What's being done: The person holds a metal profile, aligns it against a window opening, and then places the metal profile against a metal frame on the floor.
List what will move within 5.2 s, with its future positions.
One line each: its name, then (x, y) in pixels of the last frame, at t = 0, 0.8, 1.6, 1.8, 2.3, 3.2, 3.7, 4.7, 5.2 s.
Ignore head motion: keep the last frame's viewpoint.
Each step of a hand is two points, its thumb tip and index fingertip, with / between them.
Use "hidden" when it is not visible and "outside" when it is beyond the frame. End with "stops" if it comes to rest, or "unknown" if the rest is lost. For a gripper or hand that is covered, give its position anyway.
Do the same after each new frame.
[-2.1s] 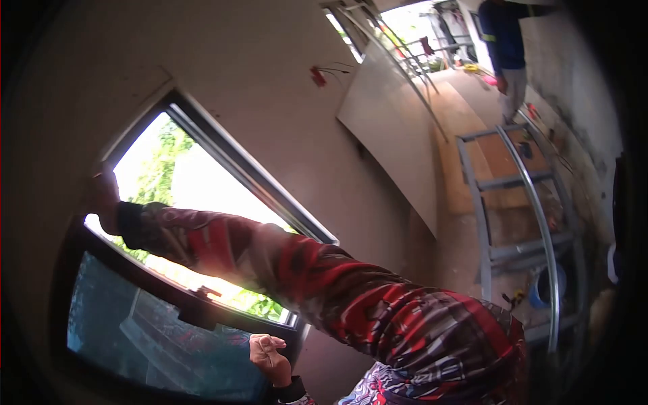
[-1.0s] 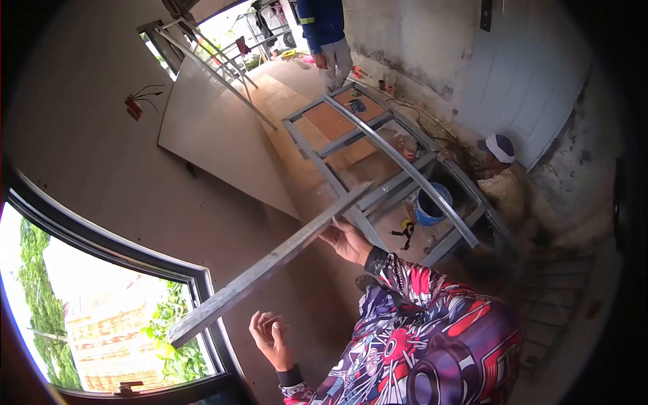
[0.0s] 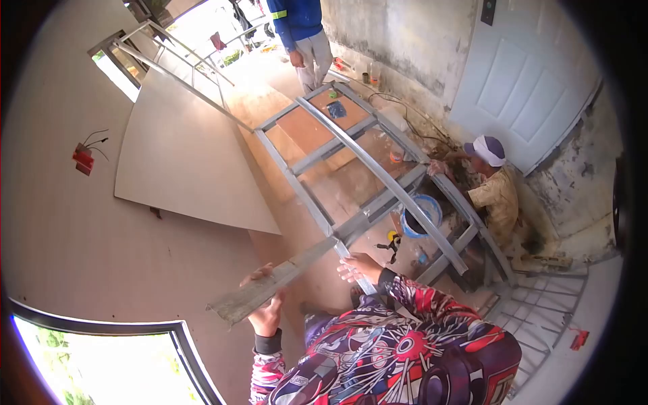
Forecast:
grey metal profile: (289, 270) (287, 222) (288, 220) (285, 222) (283, 229) (294, 216) (278, 188) (309, 148) (334, 150)
left hand: (285, 289)/(259, 273) (299, 228)/(284, 213) (303, 224)/(287, 208) (304, 227)/(288, 214) (302, 234)/(285, 217) (295, 198)/(284, 190) (294, 179)/(280, 166) (327, 134)/(314, 126) (353, 133)/(341, 125)
right hand: (344, 259)/(341, 263) (404, 289)/(404, 290) (397, 285)/(398, 284) (397, 287)/(398, 286) (393, 284)/(393, 284) (386, 311)/(392, 308) (426, 293)/(430, 289) (388, 231)/(388, 213) (390, 246)/(390, 234)

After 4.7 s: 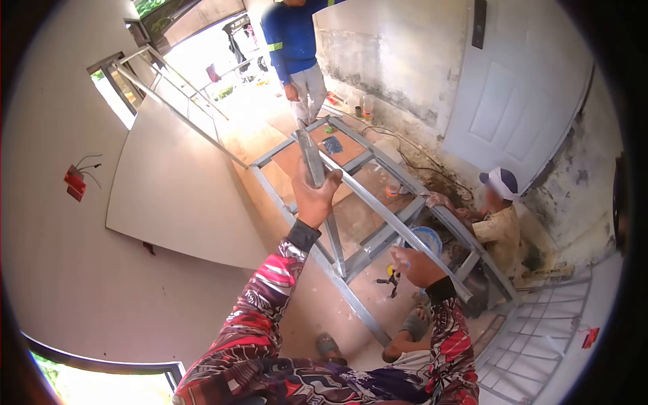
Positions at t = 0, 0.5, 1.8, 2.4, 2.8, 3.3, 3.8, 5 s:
grey metal profile: (321, 187) (347, 189) (352, 234) (352, 239) (349, 239) (350, 240) (356, 239) (360, 237)
left hand: (340, 172)/(326, 163) (366, 170)/(353, 162) (352, 185)/(341, 191) (348, 191)/(338, 193) (342, 191)/(331, 191) (343, 190)/(332, 192) (352, 186)/(342, 191) (361, 185)/(351, 189)
right hand: (399, 268)/(397, 250) (401, 283)/(398, 270) (379, 296)/(380, 286) stops

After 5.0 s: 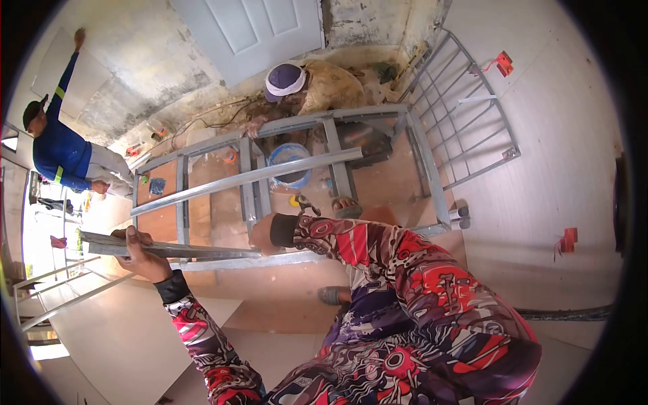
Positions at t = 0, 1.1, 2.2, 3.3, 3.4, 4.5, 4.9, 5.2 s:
grey metal profile: (174, 250) (172, 252) (170, 254) (160, 256) (160, 256) (167, 253) stops

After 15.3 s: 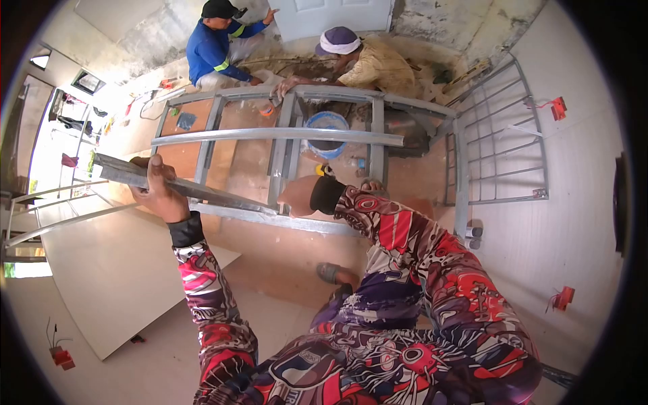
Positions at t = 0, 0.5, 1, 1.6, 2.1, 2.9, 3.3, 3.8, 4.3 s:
grey metal profile: (188, 188) (187, 185) (174, 190) (157, 205) (158, 197) (174, 202) (180, 197) stops
left hand: (155, 157)/(154, 164) (159, 152)/(154, 160) (155, 156)/(152, 166) (150, 171)/(139, 178) (154, 166)/(142, 173) (152, 169)/(148, 175) (152, 164)/(152, 172) (150, 166)/(150, 176) (149, 169)/(146, 175)

